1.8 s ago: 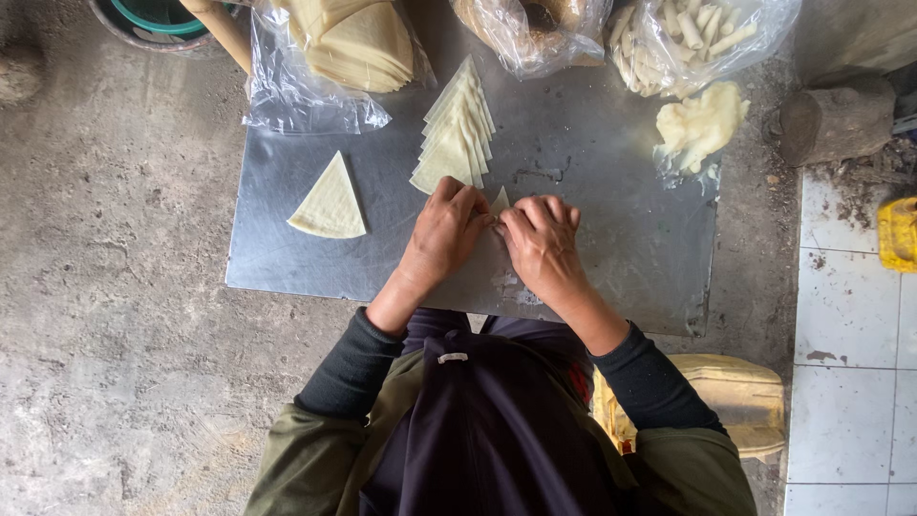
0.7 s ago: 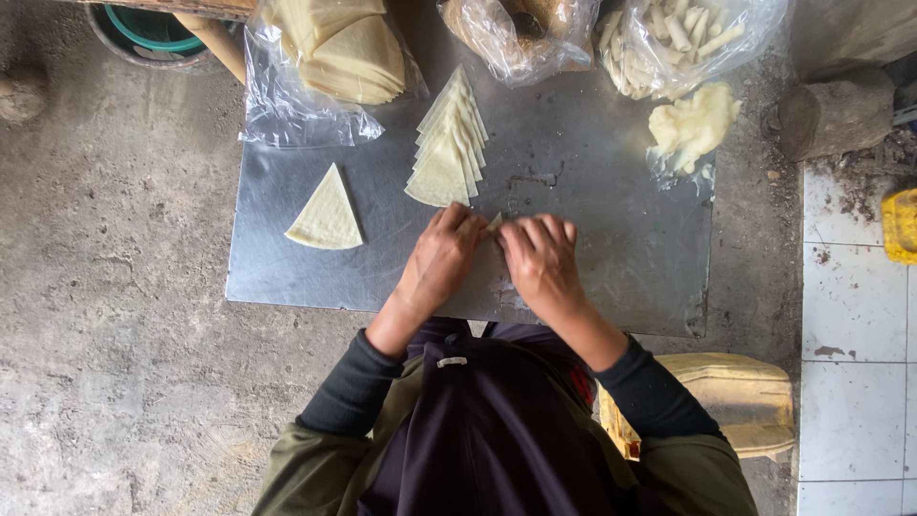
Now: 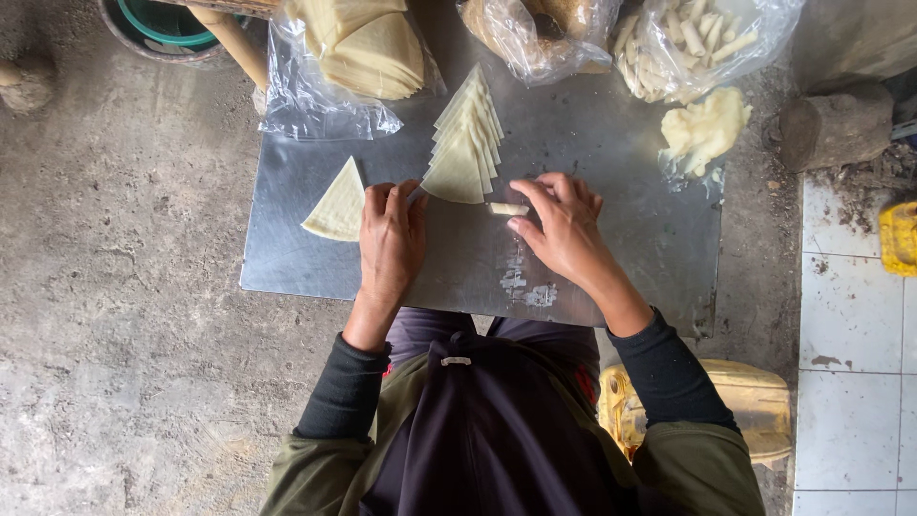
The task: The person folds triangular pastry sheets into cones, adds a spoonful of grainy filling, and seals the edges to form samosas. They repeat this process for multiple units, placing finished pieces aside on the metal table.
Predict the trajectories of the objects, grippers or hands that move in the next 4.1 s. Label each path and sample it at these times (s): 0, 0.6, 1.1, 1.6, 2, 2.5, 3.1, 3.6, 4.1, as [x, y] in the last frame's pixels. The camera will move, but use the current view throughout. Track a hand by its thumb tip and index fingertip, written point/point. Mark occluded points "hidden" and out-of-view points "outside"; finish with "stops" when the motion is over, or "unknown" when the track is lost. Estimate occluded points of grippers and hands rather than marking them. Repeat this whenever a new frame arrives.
triangular pastry sheet / small roll: [454, 175] [454, 175] [454, 175] [496, 146] [510, 191] [510, 212] stops
metal spoon: [586, 50] [586, 50] [586, 50] [586, 50] [586, 50] [586, 50] [591, 14] [610, 24] [601, 144]
left hand: [423, 196]/[413, 180] [431, 191]/[420, 184] [440, 182]/[427, 173] [455, 170]/[449, 162] [485, 198]/[488, 194] [494, 216]/[488, 203] [487, 228]/[481, 217] [486, 227]/[480, 221] [481, 224]/[473, 214]
right hand: [511, 226]/[515, 185] [671, 103]/[678, 99] [487, 201]/[498, 177] [501, 147]/[507, 142] [517, 210]/[517, 199] [578, 110]/[620, 77] [604, 15]/[601, 2] [654, 6]/[644, 4] [664, 149]/[655, 147]

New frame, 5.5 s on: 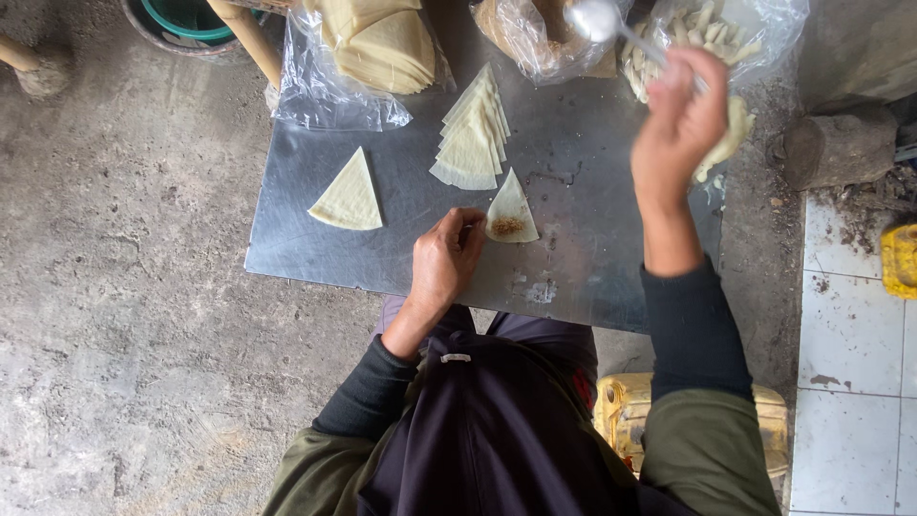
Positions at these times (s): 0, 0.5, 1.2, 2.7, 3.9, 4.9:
metal spoon: [635, 42] [599, 47] stops
left hand: [482, 223]/[478, 216] [491, 228]/[488, 219] [497, 227]/[494, 214] [502, 243]/[504, 222] [500, 239]/[498, 230] [501, 225]/[498, 215]
right hand: [673, 67]/[668, 51] [579, 174]/[600, 150] [533, 240]/[529, 229] [517, 233]/[515, 227] [510, 242]/[514, 233] [512, 235]/[521, 227]

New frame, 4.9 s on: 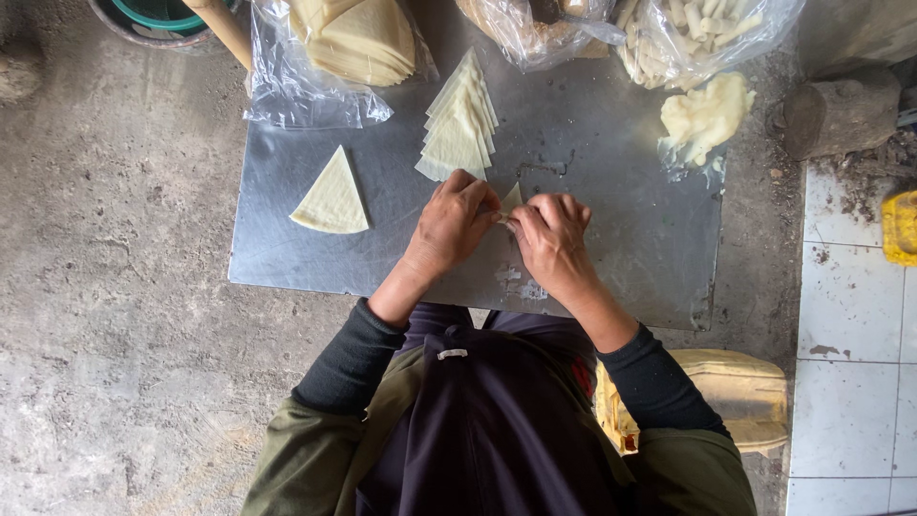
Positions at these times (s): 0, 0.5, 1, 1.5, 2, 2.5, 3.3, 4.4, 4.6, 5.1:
triangular pastry sheet / small roll: [507, 209] [510, 206] [508, 201] [507, 191] [510, 185] outside hidden hidden hidden hidden
triangular pastry sheet / small roll: hidden hidden hidden hidden [458, 152] [458, 152] [456, 138] [505, 215] [499, 221] [499, 221]
metal spoon: [590, 27] [590, 27] [590, 27] [590, 27] [590, 27] [590, 27] [590, 27] [590, 27] [590, 27] [604, 12]
left hand: [494, 217]/[490, 206] [498, 207]/[494, 201] [501, 203]/[497, 194] [477, 183]/[475, 160] [427, 166]/[419, 152] [435, 161]/[420, 156] [450, 136]/[438, 133] [483, 205]/[473, 194] [479, 214]/[473, 206] [481, 223]/[474, 218]
right hand: [506, 226]/[514, 217] [511, 222]/[516, 216] [519, 210]/[523, 202] [489, 213]/[518, 156] [518, 193]/[521, 182] [737, 11]/outside [446, 165]/[453, 145] [535, 183]/[551, 167] [591, 69]/[635, 34] outside

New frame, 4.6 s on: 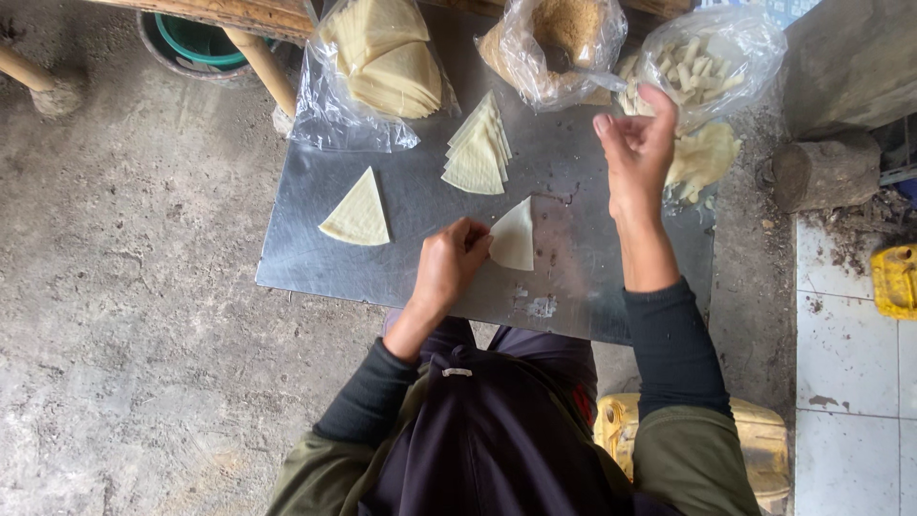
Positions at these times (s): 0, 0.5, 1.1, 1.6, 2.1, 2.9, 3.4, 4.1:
metal spoon: [590, 76] [608, 67] [604, 166] [556, 255] [543, 259] [599, 68] [600, 76] [600, 76]
right hand: [595, 115]/[635, 87] [639, 54]/[631, 54] [670, 183]/[670, 176] [601, 274]/[594, 262] [582, 290]/[579, 284] [622, 56]/[618, 46] [532, 280]/[541, 261] [518, 270]/[518, 260]

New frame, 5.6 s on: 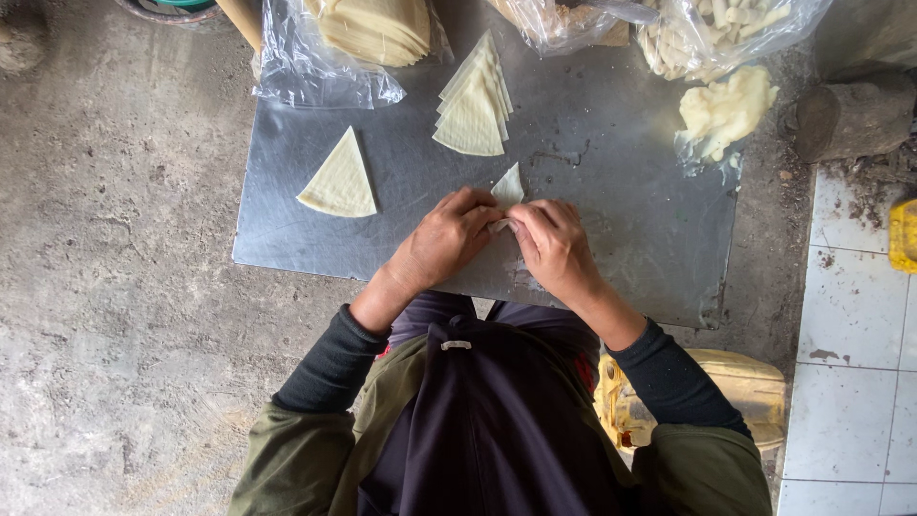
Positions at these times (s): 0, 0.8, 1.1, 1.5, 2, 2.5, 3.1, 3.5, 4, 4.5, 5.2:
triangular pastry sheet / small roll: [506, 198] [508, 195] [505, 196] [504, 193] [506, 191] [507, 190] [510, 200] [507, 205] [522, 185] hidden hidden
triangular pastry sheet / small roll: hidden hidden hidden hidden hidden hidden hidden hidden [473, 127] [473, 127] [473, 97]
left hand: [496, 234]/[499, 214] [494, 204]/[490, 196] [494, 214]/[491, 203] [492, 206]/[486, 196] [495, 197]/[483, 189] [497, 196]/[483, 189] [495, 204]/[493, 195] [495, 197]/[492, 174] [441, 144]/[432, 129] [447, 140]/[433, 139] [466, 132]/[457, 129]
right hand: [511, 222]/[512, 214] [502, 228]/[506, 218] [501, 220]/[506, 207] [503, 215]/[510, 209] [508, 205]/[514, 200] [512, 203]/[518, 198] [514, 210]/[518, 202] [505, 237]/[527, 188] [533, 212]/[538, 175] [657, 90]/[658, 90] [481, 107]/[490, 99]

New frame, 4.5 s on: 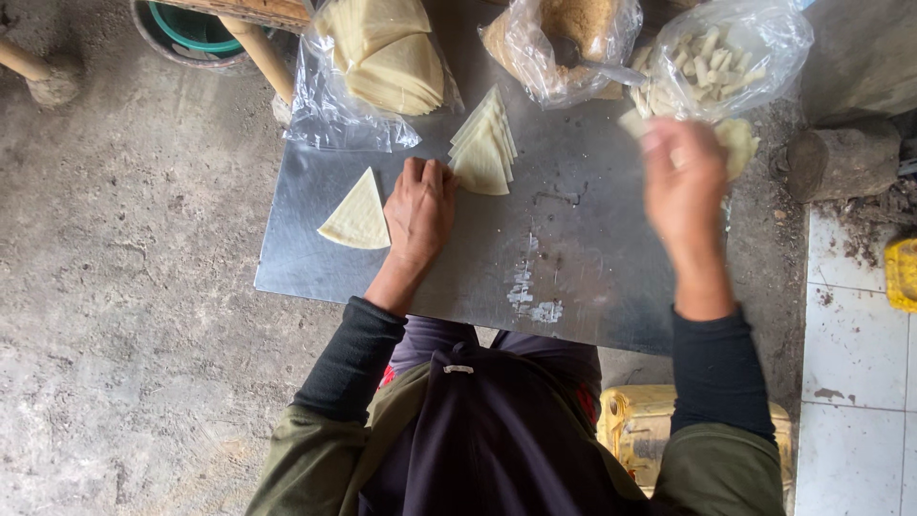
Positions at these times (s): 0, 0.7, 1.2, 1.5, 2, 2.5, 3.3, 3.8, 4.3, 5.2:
triangular pastry sheet / small roll: [480, 166] [481, 141] [579, 163] [524, 212] [526, 219] stops
metal spoon: [602, 69] [602, 69] [602, 69] [602, 69] [587, 68] [593, 48] [633, 152] [580, 233] [577, 234] [601, 69]
left hand: [455, 178]/[443, 177] [473, 172]/[465, 169] [472, 178]/[470, 170] [504, 222]/[491, 205] [505, 225]/[502, 214] [508, 224]/[503, 214] [496, 219]/[493, 210] [493, 220]/[490, 211] [495, 219]/[493, 211] [507, 227]/[507, 214]
right hand: [650, 138]/[651, 138] [488, 149]/[496, 143] [571, 180]/[573, 178] [511, 251]/[521, 227] [591, 58]/[592, 38] [595, 31]/[595, 23] [696, 158]/[686, 154] [618, 250]/[607, 239] [605, 266]/[599, 254] [568, 210]/[578, 191]

